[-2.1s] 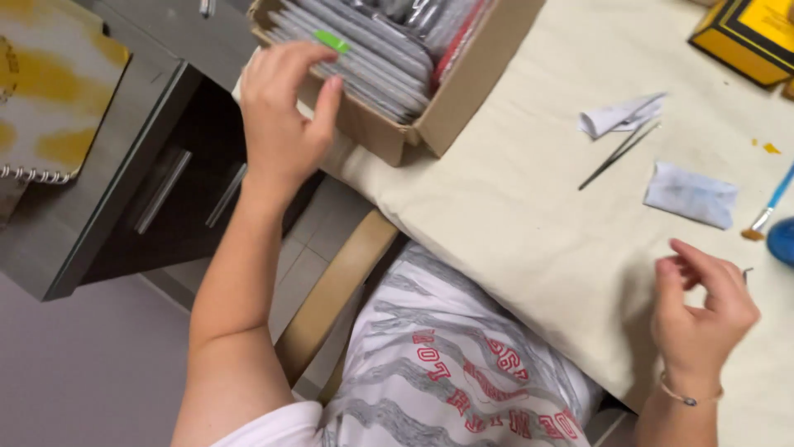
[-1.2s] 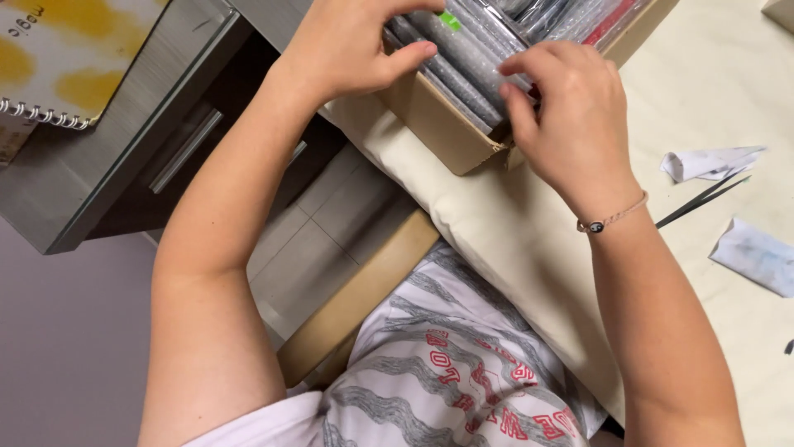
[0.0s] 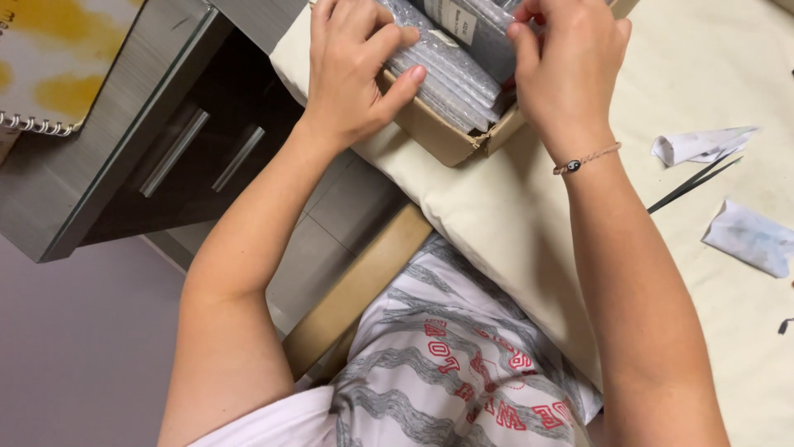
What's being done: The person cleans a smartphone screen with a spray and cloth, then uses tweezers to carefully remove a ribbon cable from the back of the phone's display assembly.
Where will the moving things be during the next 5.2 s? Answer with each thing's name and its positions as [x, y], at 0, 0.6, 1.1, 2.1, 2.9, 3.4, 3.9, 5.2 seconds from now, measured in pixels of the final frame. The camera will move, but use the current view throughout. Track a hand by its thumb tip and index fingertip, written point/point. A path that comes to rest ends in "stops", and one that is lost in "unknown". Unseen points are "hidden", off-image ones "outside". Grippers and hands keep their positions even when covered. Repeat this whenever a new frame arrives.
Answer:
cracked phone display assembly: hidden hidden hidden [751, 208] [707, 208] [702, 218] [727, 223] [767, 238]
bubble wrap sleeve with white label: [471, 27] [535, 23] [567, 21] [705, 176] [659, 169] [576, 102] [466, 14] [466, 14]
stack of bubble-wrapped packets: [447, 77] [450, 76] [464, 74] stops
left hand: [419, 66]/[410, 44] [422, 61]/[406, 45] [444, 52]/outside [788, 184]/outside [685, 135]/outside unknown
right hand: [523, 29]/[521, 27] outside outside [718, 238]/[726, 222] [699, 243]/[703, 217] [715, 274]/[721, 272] [700, 273]/[731, 258] outside

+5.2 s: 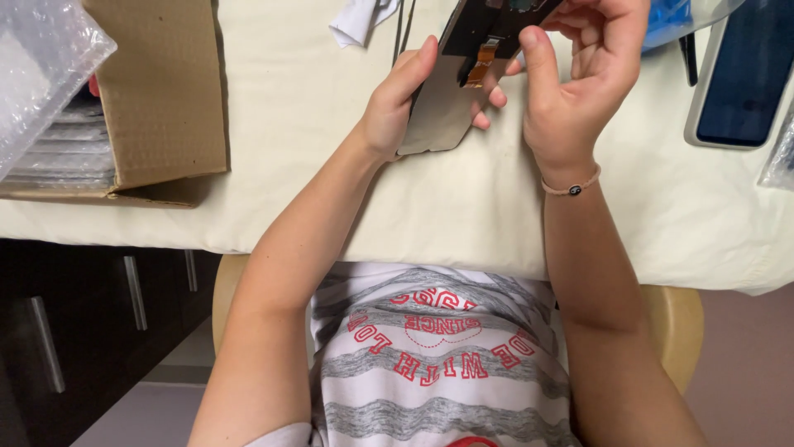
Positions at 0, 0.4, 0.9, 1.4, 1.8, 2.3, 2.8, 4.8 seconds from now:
cracked phone display assembly: [465, 62] [469, 84] [463, 66] [465, 57] [459, 66] [462, 69] [456, 81] [469, 104]
straight black tweezers: [402, 25] [402, 25] [402, 25] [402, 25] [402, 25] [402, 25] [402, 25] [442, 36]
left hand: [436, 41]/[509, 46] [468, 78]/[462, 3] [469, 56]/[450, 4] [467, 57]/outside [464, 67]/outside [467, 68]/outside [461, 44]/[431, 63] [425, 41]/[431, 48]
right hand: [536, 24]/[577, 2] [497, 69]/[491, 38] [500, 59]/[489, 45] [498, 60]/[489, 45] [491, 66]/[478, 40] [494, 69]/[487, 49] [532, 69]/[522, 61] unknown

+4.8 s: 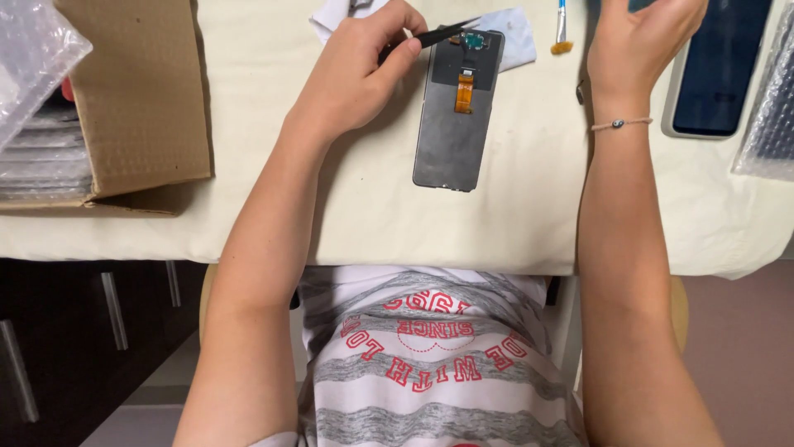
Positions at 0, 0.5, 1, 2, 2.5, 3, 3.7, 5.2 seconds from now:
straight black tweezers: [428, 38] [412, 79] [412, 79] [419, 85] [424, 124] [424, 124] [428, 79] [431, 86]
curved black tweezers: hidden hidden [634, 67] [530, 93] [525, 95] [525, 97] [519, 63] [514, 94]
left hand: [412, 43]/[417, 50] [405, 85]/[407, 81] [414, 81]/[396, 91] [416, 88]/[402, 94] [423, 129]/[416, 127] [422, 132]/[422, 128] [424, 81]/[401, 93] [426, 93]/[403, 106]

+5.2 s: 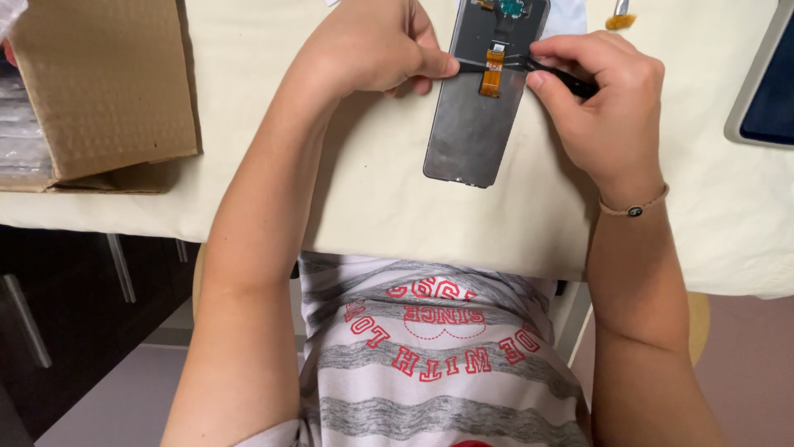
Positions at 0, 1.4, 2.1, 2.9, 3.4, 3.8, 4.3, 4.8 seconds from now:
curved black tweezers: [558, 77] [553, 67] [556, 68] [552, 65] [552, 64] [549, 64] [549, 68] [542, 68]
right hand: [532, 71]/[535, 48] [527, 57]/[522, 54] [529, 62]/[529, 55] [528, 58]/[526, 53] [528, 57]/[525, 55] [530, 55]/[524, 53] [525, 56]/[520, 51] [525, 57]/[517, 55]

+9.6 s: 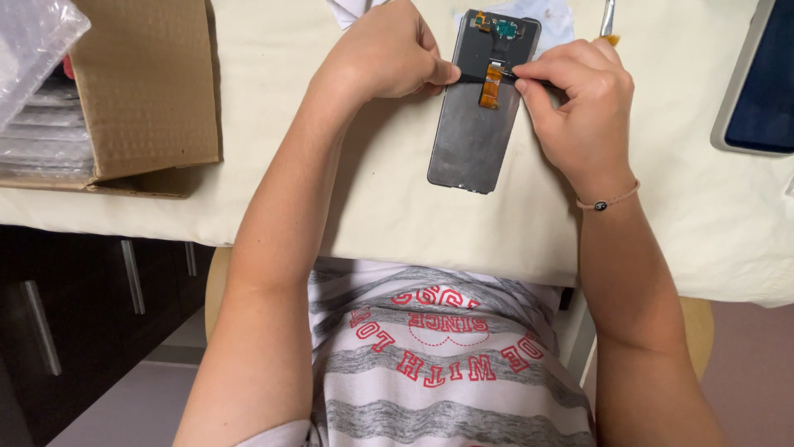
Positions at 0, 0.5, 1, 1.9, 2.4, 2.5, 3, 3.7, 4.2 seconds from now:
straight black tweezers: [462, 78] [460, 79] [460, 78] [460, 77] [439, 31] [440, 35] [441, 41] stops
curved black tweezers: [543, 82] [538, 80] [543, 81] [545, 80] [546, 63] [543, 49] [524, 46] [523, 50] [534, 51]
left hand: [453, 75]/[425, 95] [452, 74]/[428, 95] [452, 75]/[428, 95] [450, 72]/[416, 95] [424, 32]/[380, 53] [425, 36]/[379, 53] [428, 43]/[381, 56] [430, 43]/[400, 67] [432, 48]/[401, 65]
right hand: [524, 75]/[517, 72] [517, 73]/[511, 68] [525, 73]/[518, 70] [528, 75]/[521, 70] [527, 58]/[526, 42] [523, 45]/[521, 27] [505, 41]/[497, 33] [509, 35]/[499, 45] [518, 41]/[507, 30]

